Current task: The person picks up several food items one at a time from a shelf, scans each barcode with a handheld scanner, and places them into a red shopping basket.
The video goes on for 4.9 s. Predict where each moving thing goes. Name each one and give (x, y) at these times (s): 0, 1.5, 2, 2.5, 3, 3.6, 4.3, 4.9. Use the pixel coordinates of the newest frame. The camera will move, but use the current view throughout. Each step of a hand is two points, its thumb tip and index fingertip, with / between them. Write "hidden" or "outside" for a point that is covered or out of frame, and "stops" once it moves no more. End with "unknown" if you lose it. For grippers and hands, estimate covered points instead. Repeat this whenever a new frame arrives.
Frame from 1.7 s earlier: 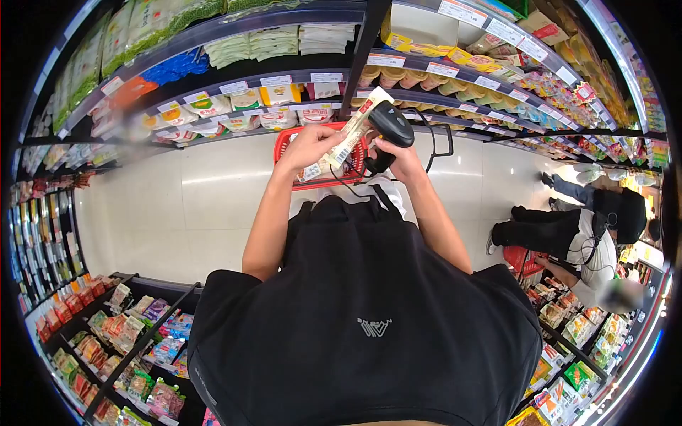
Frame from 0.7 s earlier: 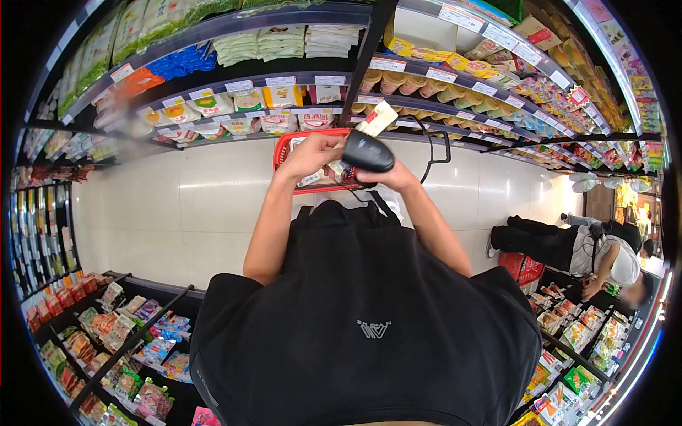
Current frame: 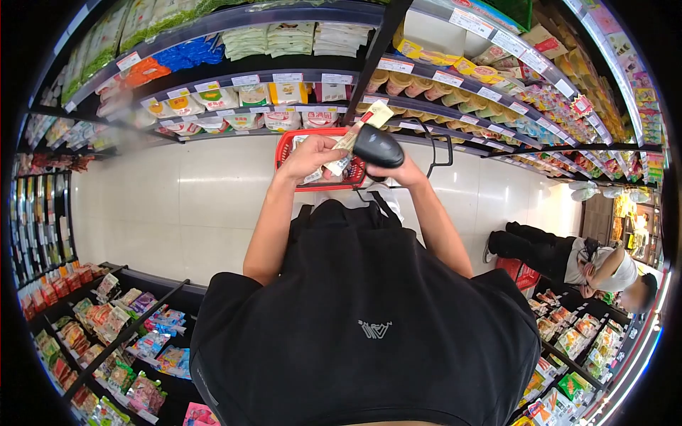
black handheld barcode scanner: (377, 147) (390, 142) (398, 135) (401, 134) (396, 125) (361, 164) (350, 168) (384, 138)
long cream snack packet with red logo: (355, 136) (347, 157) (355, 153) (357, 152) (357, 140) (340, 127) (339, 128) (345, 166)
left hand: (346, 153)/(346, 160) (358, 131)/(357, 139) (359, 137)/(359, 143) (362, 137)/(358, 144) (356, 140)/(349, 152) (339, 131)/(335, 139) (339, 132)/(332, 138) (343, 160)/(339, 167)
right hand: (367, 171)/(365, 142) (375, 165)/(369, 130) (387, 155)/(379, 126) (387, 157)/(378, 120) (382, 142)/(381, 126) (356, 185)/(363, 173) (348, 188)/(355, 177) (374, 158)/(373, 144)

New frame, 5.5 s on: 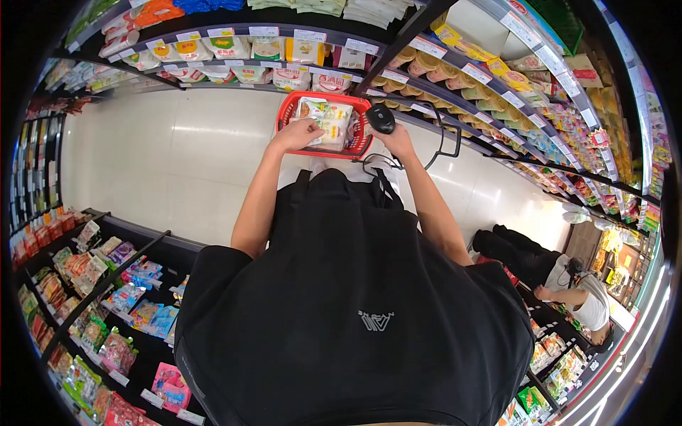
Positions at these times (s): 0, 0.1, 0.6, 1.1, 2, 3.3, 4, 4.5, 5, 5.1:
black handheld barcode scanner: (380, 118) (379, 120) (408, 142) (455, 159) (480, 166) (440, 109) (393, 110) (387, 111) (381, 102) (379, 104)
long cream snack packet with red logo: hidden hidden hidden hidden (544, 81) (398, 113) (368, 106) (360, 109) (358, 83) (354, 76)
left hand: (324, 133)/(315, 134) (322, 134)/(314, 134) (347, 131)/(338, 129) (470, 105)/(467, 100) (540, 81)/(542, 78) (396, 82)/(390, 102) (365, 109)/(356, 125) (355, 115)/(348, 128) (350, 100)/(347, 108) (343, 89)/(341, 97)
right hand: (370, 131)/(379, 129) (370, 132)/(378, 130) (398, 150)/(406, 153) (446, 165)/(450, 170) (475, 168)/(476, 173) (436, 128)/(415, 104) (377, 133)/(375, 110) (370, 132)/(370, 113) (364, 124)/(367, 104) (365, 124)/(369, 103)

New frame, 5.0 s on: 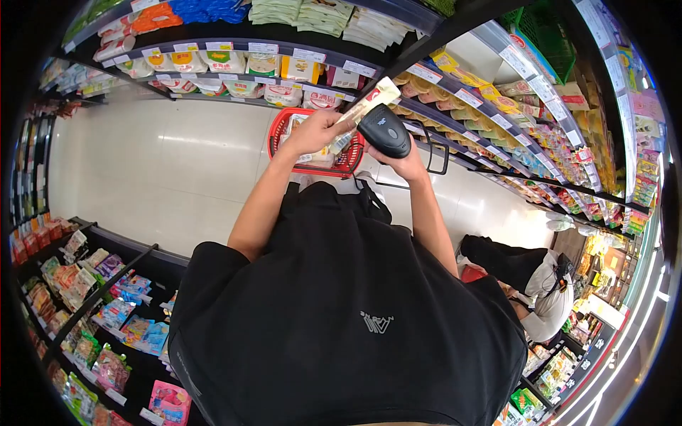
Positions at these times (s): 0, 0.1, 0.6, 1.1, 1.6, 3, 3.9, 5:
black handheld barcode scanner: (384, 131) (382, 133) (361, 145) (354, 145) (359, 144) (393, 149) (440, 174) (457, 181)
left hand: (352, 126)/(348, 133) (347, 116)/(343, 123) (351, 111)/(347, 115) (348, 113)/(342, 117) (349, 116)/(342, 120) (318, 162)/(308, 154) (456, 136)/(456, 126) (536, 117)/(538, 114)
right hand: (367, 152)/(370, 132) (368, 152)/(372, 132) (358, 166)/(365, 153) (357, 165)/(360, 151) (357, 167)/(361, 152) (384, 158)/(392, 158) (433, 182)/(437, 183) (453, 188)/(455, 189)

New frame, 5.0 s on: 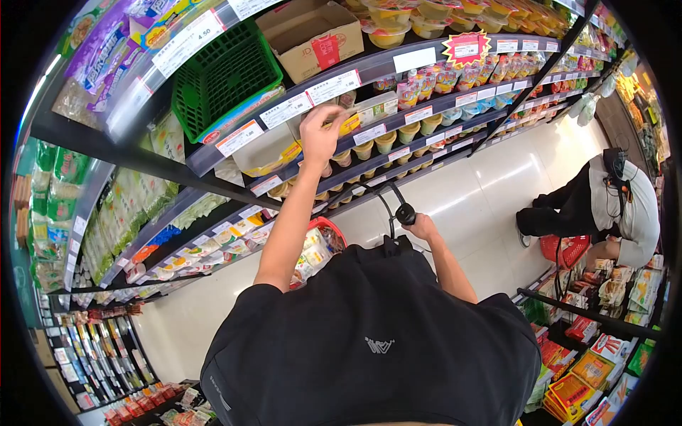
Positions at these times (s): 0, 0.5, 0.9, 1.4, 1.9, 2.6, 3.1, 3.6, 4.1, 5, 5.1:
black handheld barcode scanner: (405, 214) (398, 217) (362, 228) (324, 236) (313, 244) (299, 254) (295, 256) (295, 260) (274, 280) (262, 298) (263, 298)
long cream snack packet with red logo: (343, 109) (304, 196) (278, 244) (258, 258) (241, 264) (242, 267) (240, 267) (247, 271) stops
left hand: (343, 115)/(340, 110) (298, 189)/(307, 188) (274, 233)/(280, 231) (254, 243)/(255, 256) (239, 250)/(238, 263) (234, 253)/(244, 256) (231, 257)/(246, 258) (239, 260)/(251, 263) (242, 263)/(248, 269) stops
right hand: (403, 227)/(412, 222) (395, 229)/(405, 222) (363, 242)/(372, 232) (326, 250)/(334, 237) unknown

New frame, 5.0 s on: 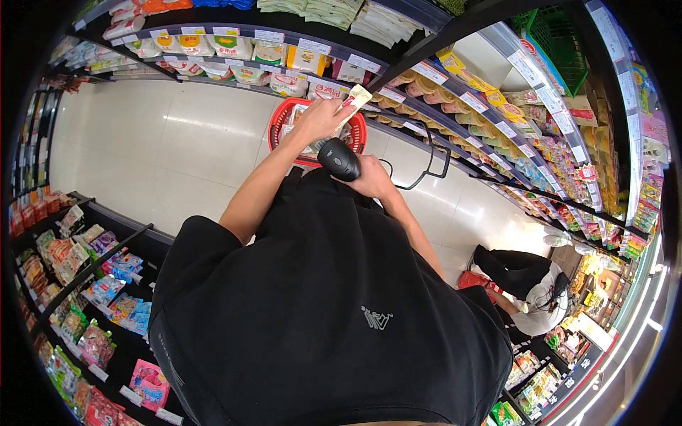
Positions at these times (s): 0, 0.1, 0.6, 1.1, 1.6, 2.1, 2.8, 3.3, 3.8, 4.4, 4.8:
black handheld barcode scanner: (339, 160) (339, 160) (393, 139) (386, 143) (389, 155) (410, 174) (453, 181) (463, 188) (464, 182) (469, 168) (490, 152)
long cream snack packet with red logo: (340, 117) (340, 117) (340, 149) (361, 142) hidden hidden hidden hidden hidden hidden hidden
long cream snack packet with red logo: hidden hidden hidden hidden hidden hidden hidden hidden hidden (511, 120) (459, 130)
left hand: (354, 109)/(340, 111) (353, 109)/(339, 111) (363, 140)/(354, 144) (333, 122)/(328, 119) (334, 135)/(328, 137) (370, 134)/(355, 143) (519, 113)/(517, 101) (523, 115)/(517, 91) (527, 104)/(522, 84) (509, 129)/(515, 107) (461, 110)/(469, 115)
right hand: (337, 179)/(345, 162) (337, 180)/(344, 163) (378, 156)/(382, 146) (376, 156)/(386, 149) (380, 165)/(389, 163) (401, 181)/(409, 179) (445, 188)/(448, 187) (457, 193)/(459, 194) (457, 190)/(460, 189) (462, 178)/(466, 178) (482, 162)/(481, 154)

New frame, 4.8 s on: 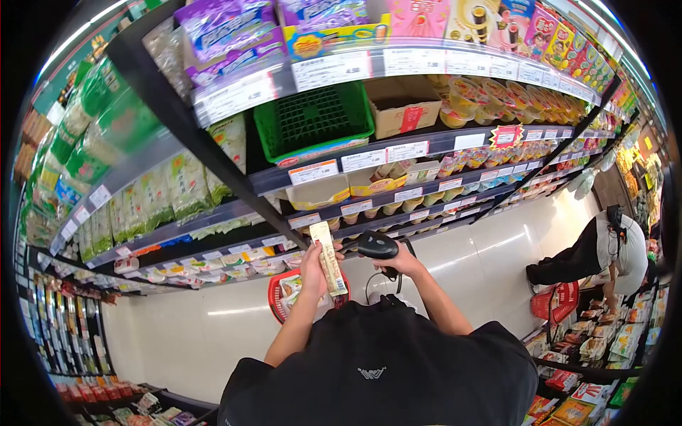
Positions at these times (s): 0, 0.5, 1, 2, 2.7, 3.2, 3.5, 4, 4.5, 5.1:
black handheld barcode scanner: (377, 246) (332, 276) (340, 266) (310, 282) (285, 302) (281, 311) (275, 310) (271, 313) (281, 310) (285, 310)
long cream snack packet with red logo: (328, 259) (283, 283) (257, 290) (278, 267) (282, 286) (273, 287) (265, 295) (268, 287) (277, 292) (272, 285)
left hand: (317, 244)/(329, 240) (270, 267)/(283, 267) (242, 270)/(255, 270) (268, 254)/(285, 249) (271, 275)/(282, 280) (273, 297)/(274, 305) (266, 296)/(267, 306) (269, 302)/(266, 309) (277, 301)/(284, 303) (274, 292)/(280, 291)
right hand: (373, 262)/(371, 255) (332, 299)/(330, 280) (339, 290)/(339, 274) (311, 306)/(300, 271) (283, 322)/(278, 310) (279, 329)/(275, 318) (274, 329)/(270, 316) (271, 331)/(269, 320) (279, 330)/(279, 318) (284, 329)/(287, 320)

